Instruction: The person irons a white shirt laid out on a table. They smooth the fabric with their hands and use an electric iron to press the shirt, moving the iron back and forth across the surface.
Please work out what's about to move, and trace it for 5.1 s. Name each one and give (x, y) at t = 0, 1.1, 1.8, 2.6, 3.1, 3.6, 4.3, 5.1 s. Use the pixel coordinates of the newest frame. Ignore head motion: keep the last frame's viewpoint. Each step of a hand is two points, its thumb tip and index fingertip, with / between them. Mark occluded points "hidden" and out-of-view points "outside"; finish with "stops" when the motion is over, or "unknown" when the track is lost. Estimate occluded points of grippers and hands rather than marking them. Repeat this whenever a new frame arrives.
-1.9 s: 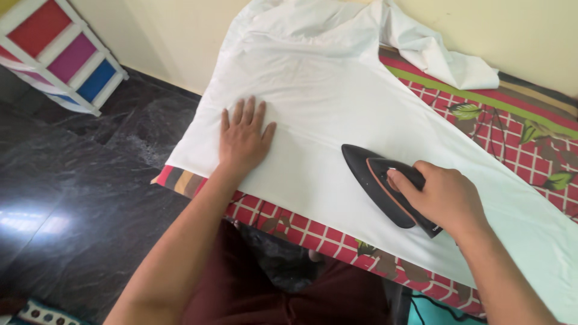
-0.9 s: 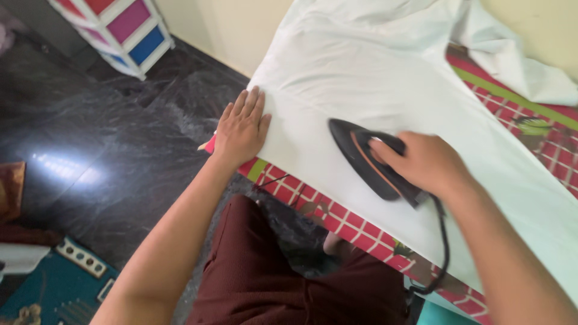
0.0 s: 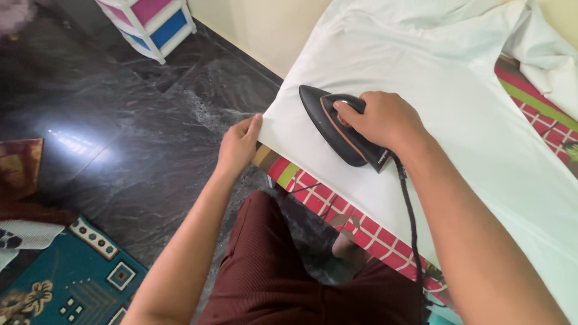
black electric iron: (341, 126) (441, 227) outside outside outside outside outside outside
white shirt: (429, 117) (411, 126) (414, 136) stops
left hand: (259, 116)/(263, 122) (245, 117)/(253, 132) (427, 203)/(440, 190) outside outside outside outside outside
right hand: (338, 109)/(361, 126) (450, 218)/(468, 237) outside outside outside outside outside outside

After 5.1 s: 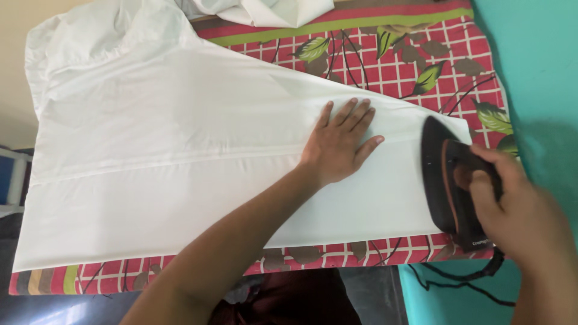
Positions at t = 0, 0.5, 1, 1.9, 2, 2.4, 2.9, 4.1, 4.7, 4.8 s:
black electric iron: (456, 182) (436, 168) (414, 170) (228, 134) (212, 131) (184, 90) (186, 55) (121, 122) (109, 158) (90, 155)
left hand: (378, 140)/(368, 108) (358, 128)/(350, 101) (243, 155)/(229, 123) (143, 124)/(135, 104) (134, 117)/(124, 96) (128, 78)/(122, 58) (111, 147)/(97, 121) (55, 189)/(20, 174) (41, 184)/(13, 174) (36, 184)/(13, 175)
right hand: (478, 175)/(482, 153) (458, 160)/(454, 137) (424, 166)/(425, 142) (227, 127)/(231, 105) (212, 122)/(215, 102) (177, 76)/(179, 56) (178, 39)/(185, 21) (106, 107)/(116, 88) (93, 147)/(101, 125) (70, 143)/(78, 124)

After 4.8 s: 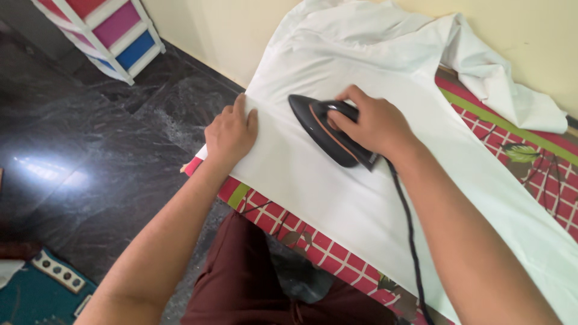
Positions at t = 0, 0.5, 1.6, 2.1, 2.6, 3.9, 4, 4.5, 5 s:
black electric iron: (331, 130) (377, 178) (414, 206) (519, 278) (491, 226) (512, 260) (513, 256) (499, 238) (480, 212)
white shirt: (375, 167) (375, 167) (375, 167) (375, 167) (375, 167) (385, 177) (384, 175) (369, 172) (362, 165)
left hand: (253, 113)/(240, 94) (249, 114)/(237, 96) (251, 113)/(239, 96) (398, 209)/(401, 178) (405, 226)/(406, 188) (491, 177)/(489, 174) (483, 171)/(481, 166) (440, 136)/(440, 121) (425, 101)/(420, 92)
right hand: (332, 115)/(341, 103) (387, 173)/(397, 159) (438, 194)/(434, 176) (554, 272)/(554, 252) (511, 213)/(509, 197) (532, 261)/(530, 244) (533, 256)/(532, 241) (523, 235)/(518, 220) (503, 207)/(498, 193)

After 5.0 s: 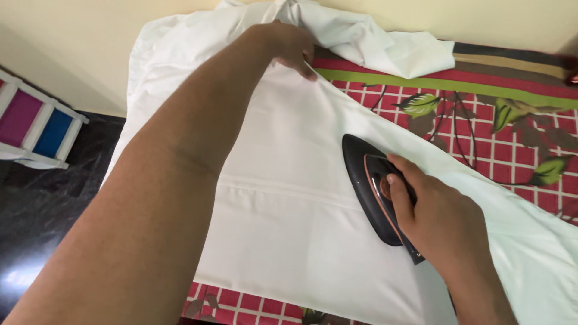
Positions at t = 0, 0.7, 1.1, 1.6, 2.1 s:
black electric iron: (379, 191) (344, 162) (500, 271) outside outside
white shirt: (284, 167) (274, 170) stops
left hand: (309, 78)/(304, 69) (296, 88)/(302, 83) (291, 244)/(287, 203) (285, 253)/(279, 214) (271, 277)/(269, 246)
right hand: (394, 180)/(394, 160) (357, 146)/(360, 131) (526, 267)/(541, 239) outside (573, 185)/outside

